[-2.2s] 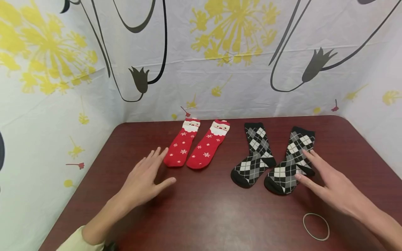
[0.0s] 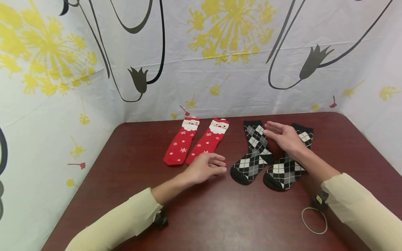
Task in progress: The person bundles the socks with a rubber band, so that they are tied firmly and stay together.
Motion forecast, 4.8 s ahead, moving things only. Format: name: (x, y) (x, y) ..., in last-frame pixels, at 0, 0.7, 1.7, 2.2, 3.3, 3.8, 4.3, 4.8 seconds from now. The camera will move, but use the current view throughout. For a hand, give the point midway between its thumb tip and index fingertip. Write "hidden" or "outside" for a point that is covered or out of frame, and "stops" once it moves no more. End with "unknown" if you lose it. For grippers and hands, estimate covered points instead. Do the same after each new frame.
black and grey argyle sock: (256, 153) (256, 153) (255, 153) (254, 153) (245, 150) (239, 153) (233, 159) (229, 163)
left hand: (231, 165) (237, 165) (240, 169) (239, 170) (225, 165) (213, 167) (203, 171) (194, 170)
right hand: (271, 126) (267, 120) (265, 122) (265, 123) (269, 121) (271, 126) (270, 133) (275, 143)

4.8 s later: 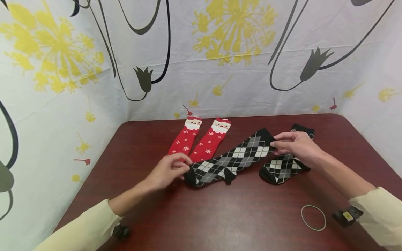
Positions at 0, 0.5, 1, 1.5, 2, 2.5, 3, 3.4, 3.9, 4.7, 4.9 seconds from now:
black and grey argyle sock: (231, 161) (226, 168) (225, 175) (223, 186) (222, 193) (222, 197) stops
left hand: (196, 167) (191, 169) (186, 172) (184, 179) (182, 183) (181, 186) (180, 186) (180, 185) (179, 183) (179, 177) (180, 174)
right hand: (276, 142) (275, 158) (277, 167) (277, 180) (278, 191) (277, 199) (279, 200) (279, 195) (277, 187) (285, 173) (288, 167)

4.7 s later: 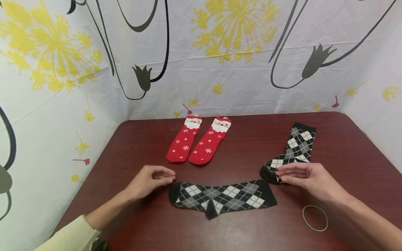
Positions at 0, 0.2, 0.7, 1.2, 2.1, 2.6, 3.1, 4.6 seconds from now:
left hand: (179, 178) (179, 174) (187, 163) (206, 160) (236, 159) (250, 164) (259, 166) (272, 171)
right hand: (286, 173) (289, 167) (303, 152) (312, 140) (322, 128) (322, 125) (320, 125) (316, 128)

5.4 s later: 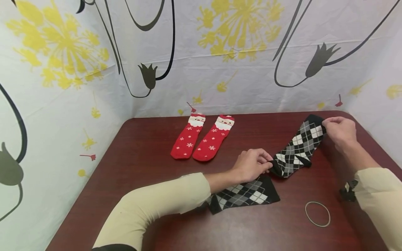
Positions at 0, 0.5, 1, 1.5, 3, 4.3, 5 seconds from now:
black and grey argyle sock: (298, 149) (294, 151) (284, 153) (273, 154) (239, 164) (229, 179) (226, 189)
left hand: (278, 164) (271, 164) (258, 162) (239, 163) (197, 165) (183, 173) (182, 182)
right hand: (331, 123) (324, 123) (315, 123) (304, 127) (286, 152) (285, 173) (281, 186)

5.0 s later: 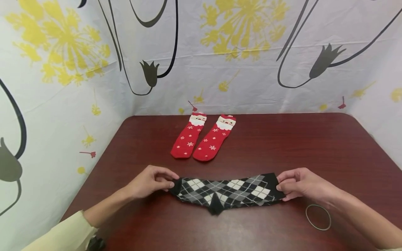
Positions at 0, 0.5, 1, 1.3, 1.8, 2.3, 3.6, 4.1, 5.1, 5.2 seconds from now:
left hand: (182, 182) (182, 182) (183, 183) (184, 182) (188, 180) (189, 183) (194, 169) (195, 157) (200, 153) (201, 154)
right hand: (282, 188) (281, 187) (278, 184) (276, 179) (274, 178) (274, 180) (274, 170) (269, 152) (257, 129) (257, 128)

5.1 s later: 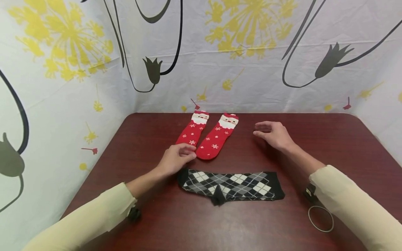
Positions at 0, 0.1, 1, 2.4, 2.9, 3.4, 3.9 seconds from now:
red Santa sock: (217, 137) (217, 137) (220, 136) (220, 139) (217, 143) (216, 148) (215, 151)
left hand: (201, 152) (202, 153) (208, 154) (209, 157) (205, 160) (204, 163) (201, 161)
right hand: (260, 129) (260, 128) (251, 122) (248, 123) (244, 123) (237, 125) (240, 131)

